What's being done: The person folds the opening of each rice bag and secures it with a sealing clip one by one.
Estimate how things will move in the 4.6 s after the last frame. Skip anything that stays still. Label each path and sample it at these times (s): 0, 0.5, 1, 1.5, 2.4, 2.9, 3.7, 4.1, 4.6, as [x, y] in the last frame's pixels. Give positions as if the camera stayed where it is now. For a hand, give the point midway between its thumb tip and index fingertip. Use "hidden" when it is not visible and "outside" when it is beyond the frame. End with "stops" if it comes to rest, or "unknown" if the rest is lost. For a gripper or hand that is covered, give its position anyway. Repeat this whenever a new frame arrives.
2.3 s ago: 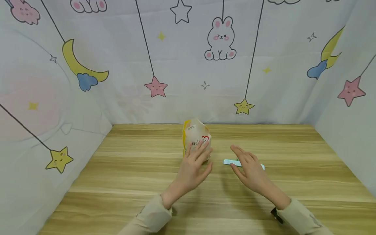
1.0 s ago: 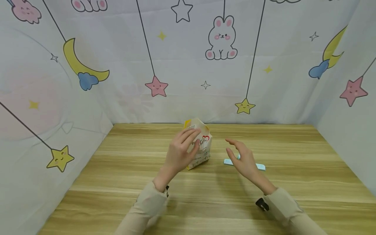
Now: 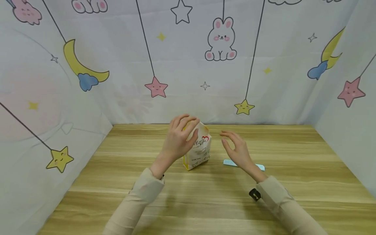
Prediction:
left hand: [195, 125] [197, 121] [201, 119] [199, 117] [200, 118] [199, 118] [197, 120] stops
right hand: [217, 136] [217, 132] [213, 128] [209, 126] [203, 125] [203, 125] [201, 127] stops

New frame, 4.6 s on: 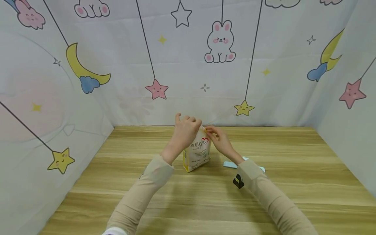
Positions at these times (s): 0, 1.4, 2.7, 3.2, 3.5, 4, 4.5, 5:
right hand: [202, 130] [203, 131] [206, 133] [210, 136] [213, 138] [219, 149] [229, 156] [236, 157]

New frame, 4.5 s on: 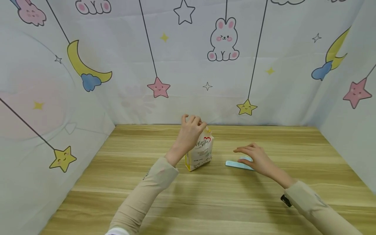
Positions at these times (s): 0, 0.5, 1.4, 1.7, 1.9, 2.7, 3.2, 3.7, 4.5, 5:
right hand: [232, 155] [239, 156] [240, 159] stops

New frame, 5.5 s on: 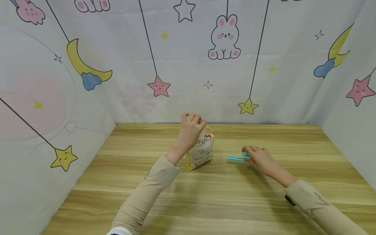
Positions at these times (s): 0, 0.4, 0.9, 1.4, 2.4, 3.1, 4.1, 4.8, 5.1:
turquoise sealing clip: [246, 158] [244, 156] [244, 150] [242, 146] [238, 138] [236, 133] [230, 124] [224, 121] [223, 122]
right hand: [239, 155] [237, 153] [238, 147] [238, 142] [235, 135] [232, 131] [227, 123] [222, 121] [220, 120]

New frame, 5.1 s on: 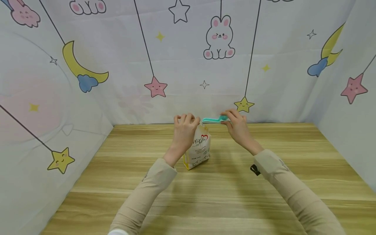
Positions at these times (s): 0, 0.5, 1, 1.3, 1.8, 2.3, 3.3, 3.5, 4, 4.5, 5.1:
turquoise sealing clip: [219, 121] [215, 121] [213, 123] [211, 123] [209, 123] [207, 122] [204, 121] stops
right hand: [216, 119] [214, 118] [213, 120] [211, 121] [210, 120] [208, 118] [206, 117] stops

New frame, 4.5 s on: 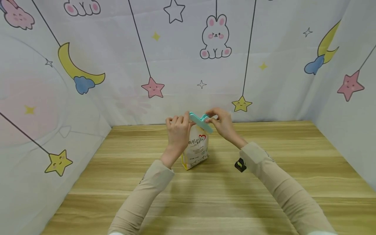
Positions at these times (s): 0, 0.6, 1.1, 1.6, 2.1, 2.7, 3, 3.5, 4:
right hand: [202, 117] [201, 117] [200, 117] [200, 116] [202, 117] [203, 119] [203, 121] [202, 127] [202, 128]

